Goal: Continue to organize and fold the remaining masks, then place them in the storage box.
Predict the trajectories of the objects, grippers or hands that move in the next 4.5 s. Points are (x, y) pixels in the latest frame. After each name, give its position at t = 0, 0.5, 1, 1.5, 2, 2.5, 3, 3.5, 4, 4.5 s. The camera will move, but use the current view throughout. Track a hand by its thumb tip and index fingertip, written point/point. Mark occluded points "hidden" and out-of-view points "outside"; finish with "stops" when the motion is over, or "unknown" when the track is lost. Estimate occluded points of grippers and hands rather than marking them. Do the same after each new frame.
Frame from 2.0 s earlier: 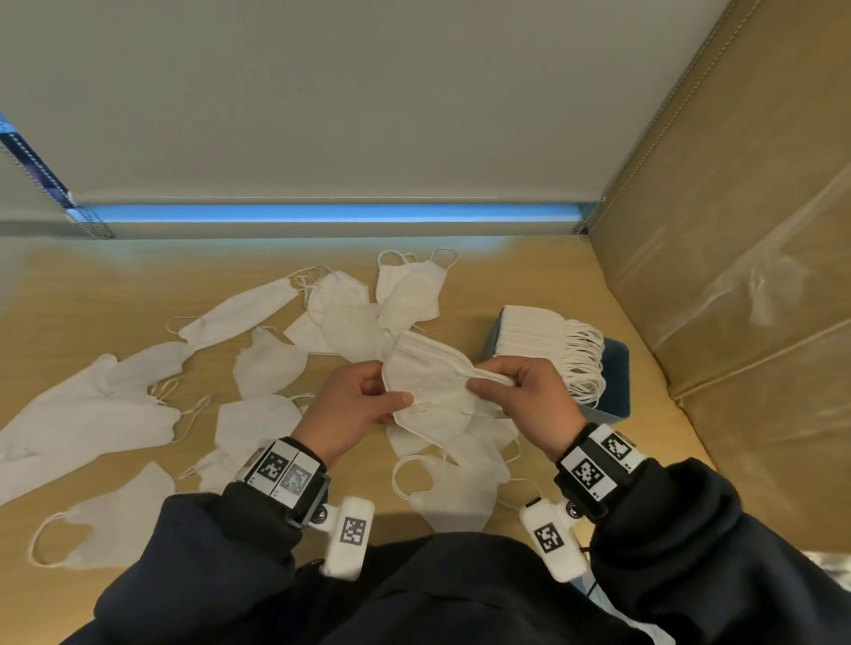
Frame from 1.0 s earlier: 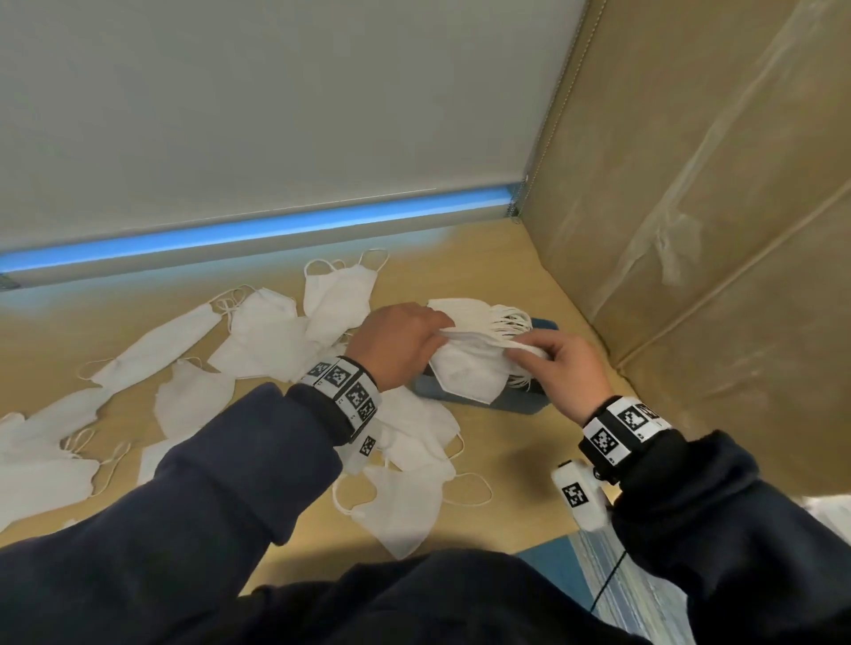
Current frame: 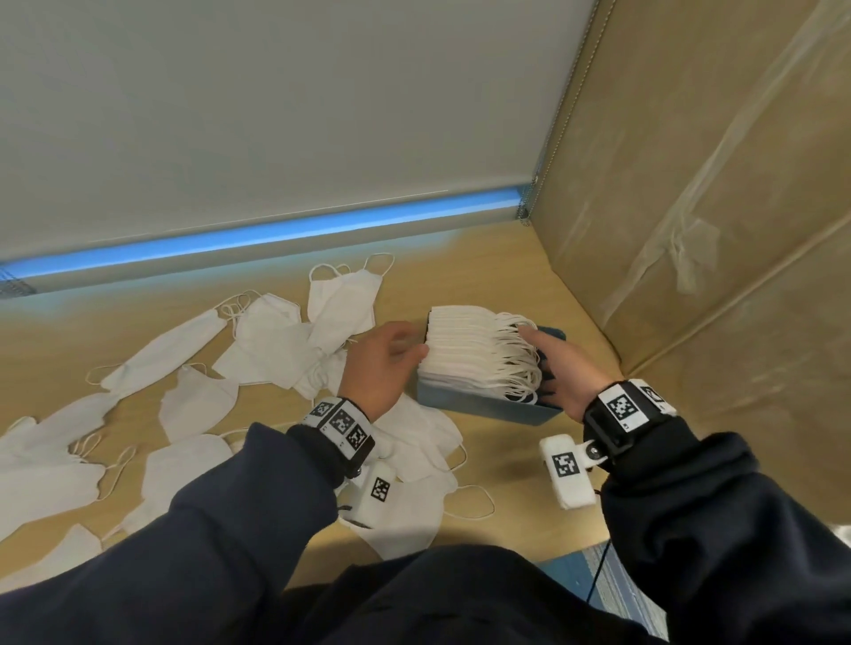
left hand: (427, 348)/(422, 335) (419, 335)/(423, 350) (475, 339)/(442, 285) (457, 387)/(471, 317) (491, 404)/(473, 313) (428, 294)/(440, 323) (374, 314)/(395, 330) (169, 451)/(169, 435) (114, 469)/(113, 468) (156, 498)/(156, 462)
right hand: (516, 328)/(510, 343) (505, 319)/(476, 335) (527, 318)/(484, 328) (537, 312)/(483, 329) (537, 311)/(486, 323) (512, 306)/(473, 320) (540, 311)/(510, 331) (320, 376)/(311, 374) (302, 387)/(304, 367) (295, 373)/(308, 345)

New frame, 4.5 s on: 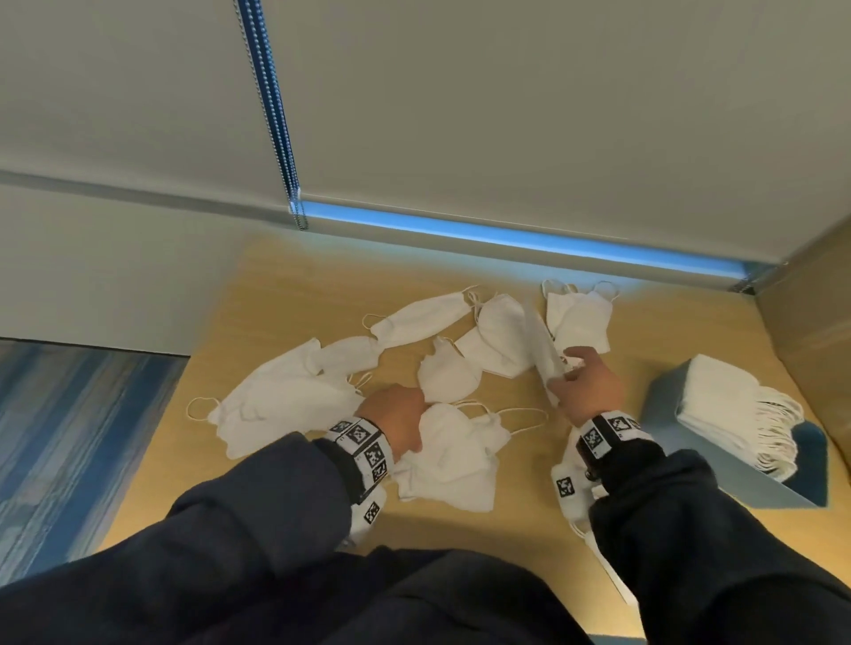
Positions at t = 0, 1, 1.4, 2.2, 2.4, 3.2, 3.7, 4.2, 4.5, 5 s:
white folded respirator mask: (445, 439) (342, 368) (342, 366) (423, 363) (447, 367) (530, 405) (599, 423) (647, 455) (747, 389) (775, 420)
white folded respirator mask: (504, 327) (503, 328) (498, 316) (467, 361) (476, 365) (541, 409) (604, 426) (647, 458) (748, 392) (773, 422)
long white fish-shaped mask: (540, 348) (521, 433) (521, 433) hidden hidden hidden hidden hidden hidden hidden
left hand: (420, 447)/(414, 414) (328, 364)/(332, 349) (315, 362)/(304, 341) (394, 378)/(398, 331) (398, 369)/(415, 338) (486, 389)/(505, 364) (559, 408)/(575, 389) (609, 427)/(620, 419) (716, 356)/(718, 353) (757, 384)/(750, 380)
right hand: (552, 378)/(564, 356) (495, 335)/(530, 319) (508, 315)/(509, 312) (434, 380)/(435, 348) (456, 379)/(455, 350) (552, 404)/(544, 392) (628, 427)/(621, 426) (717, 419)/(722, 437) (843, 416)/outside outside

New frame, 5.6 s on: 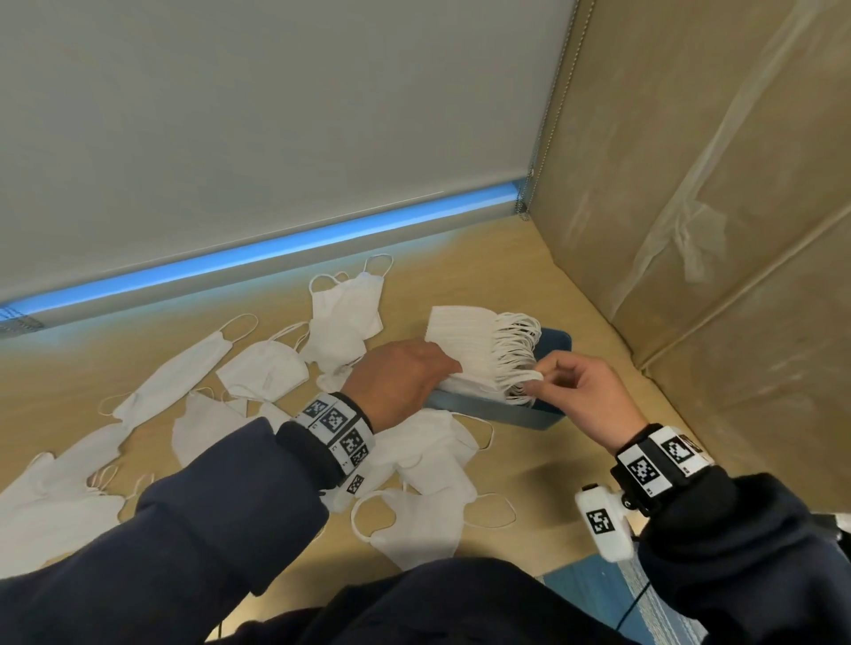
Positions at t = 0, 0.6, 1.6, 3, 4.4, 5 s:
white folded respirator mask: (263, 370) (263, 370) (263, 370) (263, 370) (251, 377) (18, 447)
left hand: (431, 386)/(452, 376) (431, 365)/(439, 365) (415, 343)/(414, 357) (302, 384)/(305, 364) (244, 401)/(223, 365) (16, 461)/(25, 448)
right hand: (525, 385)/(530, 384) (521, 346)/(523, 349) (506, 324)/(479, 335) (504, 341)/(493, 327) (325, 379)/(334, 368) (328, 317)/(355, 310)

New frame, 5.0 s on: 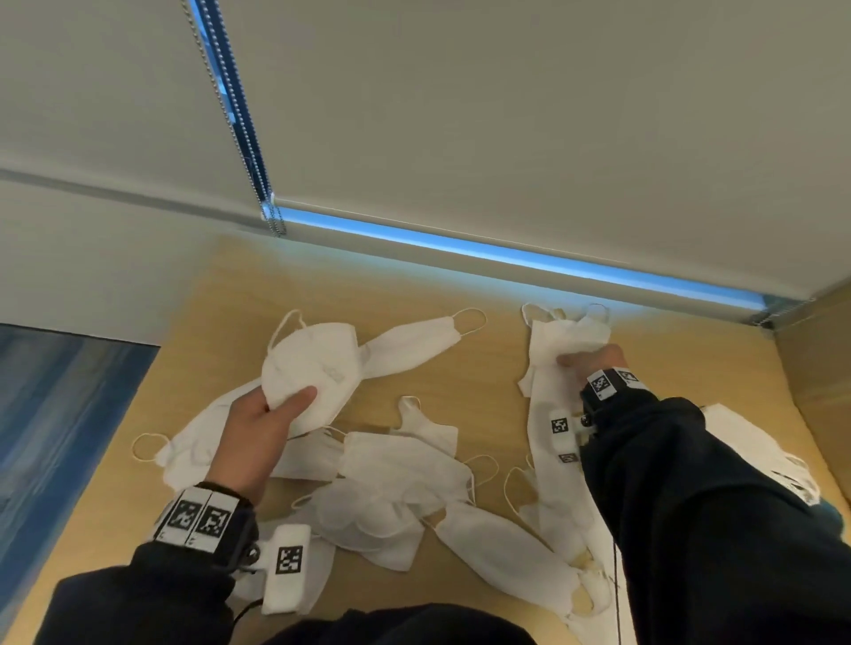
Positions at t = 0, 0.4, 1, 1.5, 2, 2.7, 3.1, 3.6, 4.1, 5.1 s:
white folded respirator mask: (312, 374) (303, 347) (295, 350) (286, 361) (346, 396) (373, 491) (403, 511) (503, 516) (731, 509) (762, 528)
white folded respirator mask: hidden hidden (476, 392) (473, 360) (367, 394) (386, 486) (414, 506) (510, 514) (735, 512) (755, 527)
long white fish-shaped mask: hidden hidden (429, 395) (394, 376) stops
left hand: (310, 387)/(308, 373) (301, 350)/(294, 350) (286, 366)/(288, 349) (272, 348)/(260, 319) (312, 383)/(333, 356) (355, 447)/(392, 419) (374, 499)/(410, 464) (469, 486)/(492, 465) (688, 474)/(704, 468) (691, 485)/(724, 488)
right hand: (560, 354)/(579, 356) (454, 423)/(466, 408) (471, 361)/(483, 383) (504, 379)/(500, 355) (406, 422)/(388, 423) (415, 496)/(409, 386) (484, 447)/(485, 470) (560, 500)/(560, 493) (825, 552)/(829, 540) (812, 554)/(809, 563)

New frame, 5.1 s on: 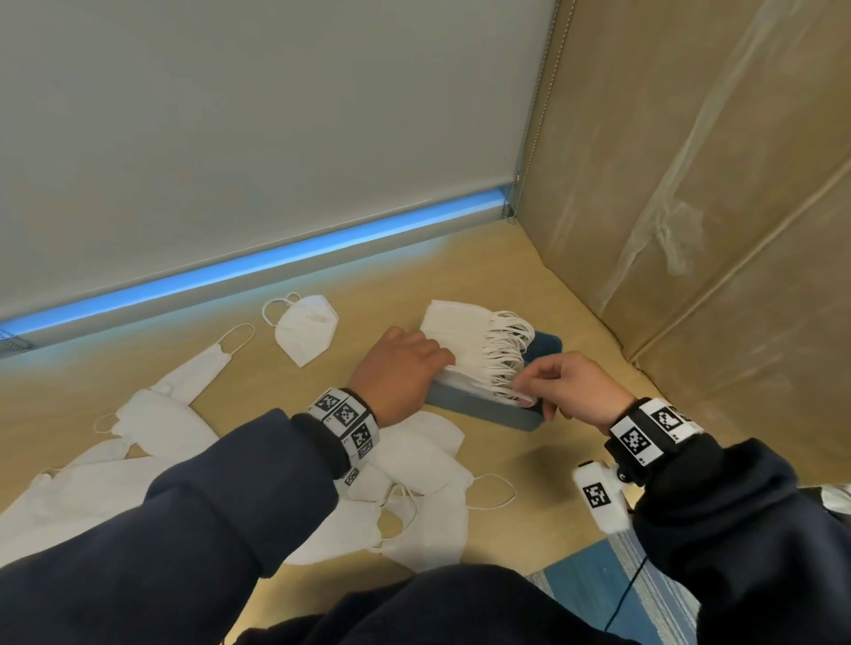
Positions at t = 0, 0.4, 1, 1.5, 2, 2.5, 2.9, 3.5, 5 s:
white folded respirator mask: (306, 328) (306, 328) (306, 328) (306, 328) (306, 328) (307, 324) (312, 323) (348, 309) hidden
left hand: (424, 379)/(448, 367) (429, 397)/(455, 386) (427, 382)/(450, 366) (413, 358)/(412, 341) (418, 359)/(418, 365) (316, 337)/(264, 337) (327, 342)/(266, 351) (323, 333)/(315, 320) (421, 364)/(411, 352)
right hand: (516, 383)/(517, 392) (496, 381)/(497, 394) (505, 370)/(507, 372) (509, 341)/(501, 351) (493, 331)/(473, 354) (517, 333)/(503, 351) (461, 345)/(497, 296) (455, 396)/(461, 311) (492, 366)/(489, 372)

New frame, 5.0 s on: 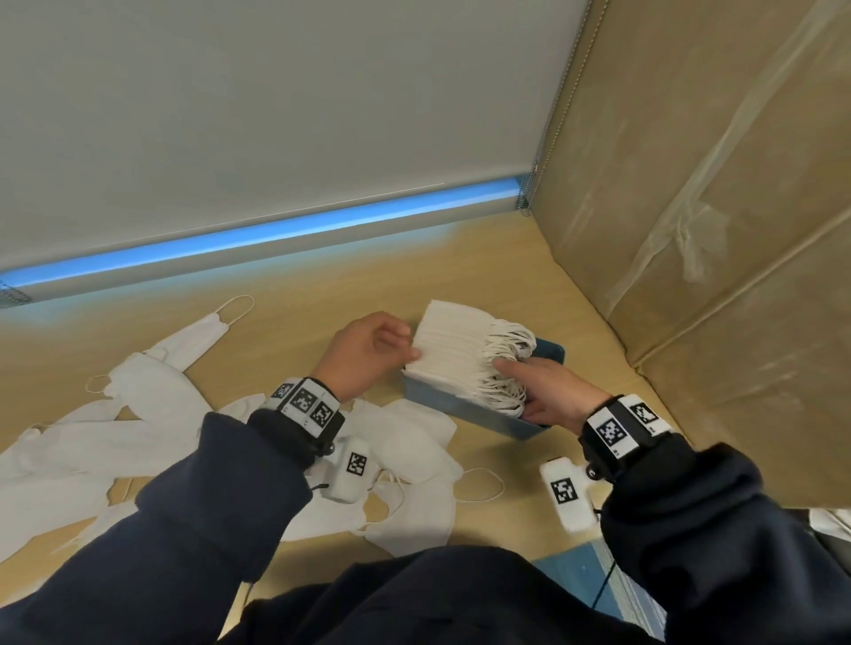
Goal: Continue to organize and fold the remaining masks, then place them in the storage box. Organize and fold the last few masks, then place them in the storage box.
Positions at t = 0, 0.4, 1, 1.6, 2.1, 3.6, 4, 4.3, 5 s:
long white fish-shaped mask: (323, 516) (323, 516) (323, 516) (323, 516) (323, 516) (182, 497) (143, 495) (141, 461) (132, 440)
long white fish-shaped mask: hidden hidden hidden hidden hidden (28, 519) (28, 519) (28, 483) (12, 458)
left hand: (420, 352)/(412, 339) (421, 355)/(410, 352) (444, 354)/(408, 296) (434, 392)/(458, 321) (454, 416)/(457, 310) (33, 542)/(43, 503) (6, 513)/(25, 478) outside outside
right hand: (493, 359)/(489, 365) (484, 346)/(470, 360) (519, 334)/(485, 358) (524, 331)/(484, 350) (525, 317)/(485, 338) (214, 481)/(197, 478) (206, 454)/(149, 466) (152, 463)/(198, 414) (155, 447)/(168, 428)

